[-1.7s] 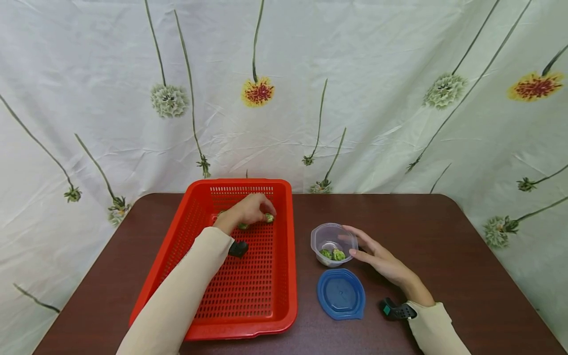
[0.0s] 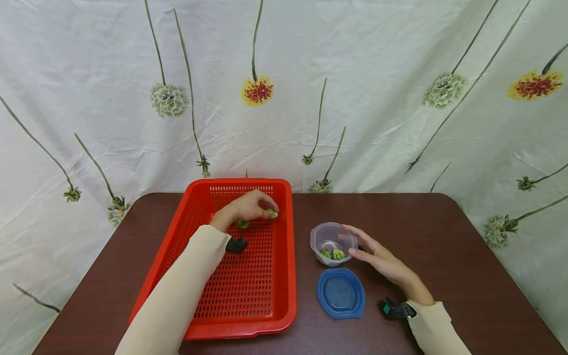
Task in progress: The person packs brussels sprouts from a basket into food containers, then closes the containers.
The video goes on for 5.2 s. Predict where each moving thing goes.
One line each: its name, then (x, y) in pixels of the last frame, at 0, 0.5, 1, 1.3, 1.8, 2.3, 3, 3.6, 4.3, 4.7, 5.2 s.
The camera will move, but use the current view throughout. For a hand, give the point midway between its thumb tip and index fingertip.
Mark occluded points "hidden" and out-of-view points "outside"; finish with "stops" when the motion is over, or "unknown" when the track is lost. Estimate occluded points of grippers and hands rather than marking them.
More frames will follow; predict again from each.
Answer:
green brussels sprout: (273, 213) (273, 208) (274, 203) (275, 199) (277, 197) (283, 197) (296, 200) (308, 208) (324, 214) (329, 219) (330, 228)
left hand: (263, 214) (264, 210) (265, 204) (267, 201) (269, 199) (275, 199) (289, 203) (301, 212) (316, 218) (321, 223) (322, 230)

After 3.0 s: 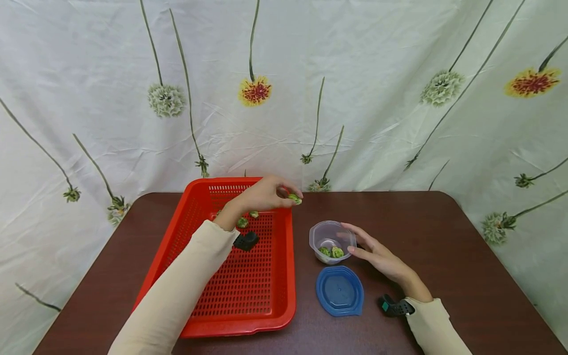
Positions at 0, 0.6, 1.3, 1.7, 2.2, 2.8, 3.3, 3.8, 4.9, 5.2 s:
green brussels sprout: (295, 199) (307, 207) (322, 213) (328, 218) (329, 226) (332, 232) (331, 234) (330, 235) (327, 243) (327, 243)
left hand: (288, 202) (299, 211) (315, 217) (320, 222) (320, 229) (324, 234) (323, 236) (323, 236) (314, 222) (306, 213)

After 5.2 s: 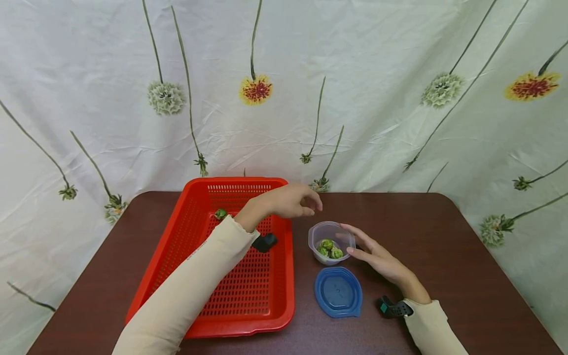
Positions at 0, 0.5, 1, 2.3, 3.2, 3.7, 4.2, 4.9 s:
left hand: (306, 213) (289, 200) (270, 196) (247, 205) (244, 212) stops

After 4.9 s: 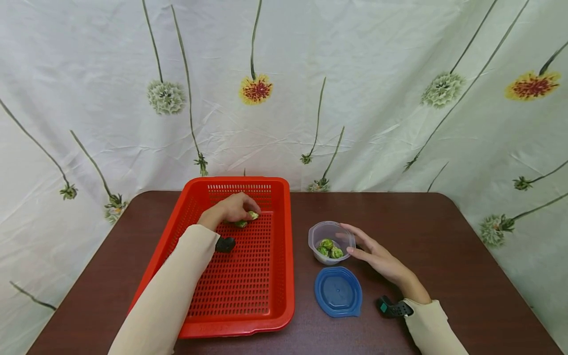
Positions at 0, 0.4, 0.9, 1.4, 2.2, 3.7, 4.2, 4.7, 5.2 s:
green brussels sprout: (253, 215) (254, 214) (256, 211) (259, 207) (266, 202) (291, 197) (301, 205) (312, 211) (322, 219)
left hand: (245, 216) (247, 215) (248, 212) (253, 208) (259, 203) (284, 201) (295, 208) (306, 214) (315, 222)

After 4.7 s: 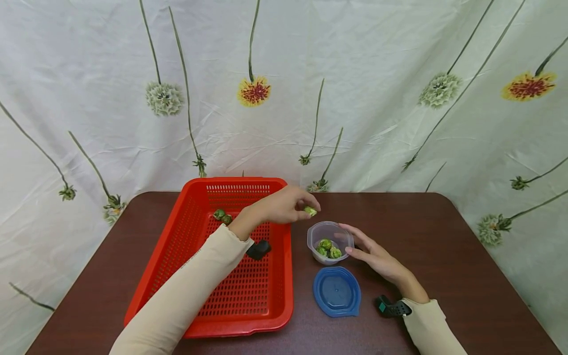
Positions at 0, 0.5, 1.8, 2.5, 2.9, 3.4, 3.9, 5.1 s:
green brussels sprout: (311, 211) (320, 219) (329, 234) (327, 237) (333, 252) stops
left hand: (304, 214) (313, 223) (320, 234) (318, 239) (318, 236) (316, 230) (309, 225) (254, 205)

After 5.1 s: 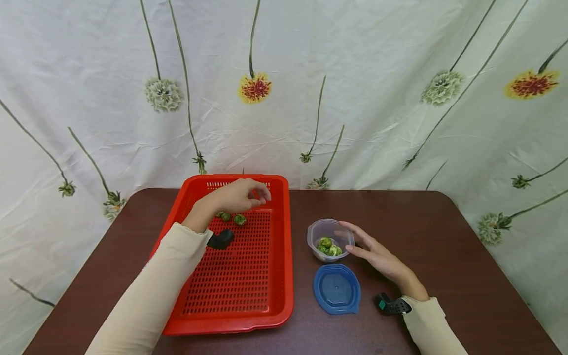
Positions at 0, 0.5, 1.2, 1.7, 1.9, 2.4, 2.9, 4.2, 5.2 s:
green brussels sprout: (240, 219) (240, 219) (240, 219) (240, 219) (240, 219) (240, 219) (241, 219) (243, 216) (247, 210)
left hand: (254, 203) (241, 205) (233, 214) (231, 218) (231, 219) (232, 220) (233, 220) (236, 218) (239, 211)

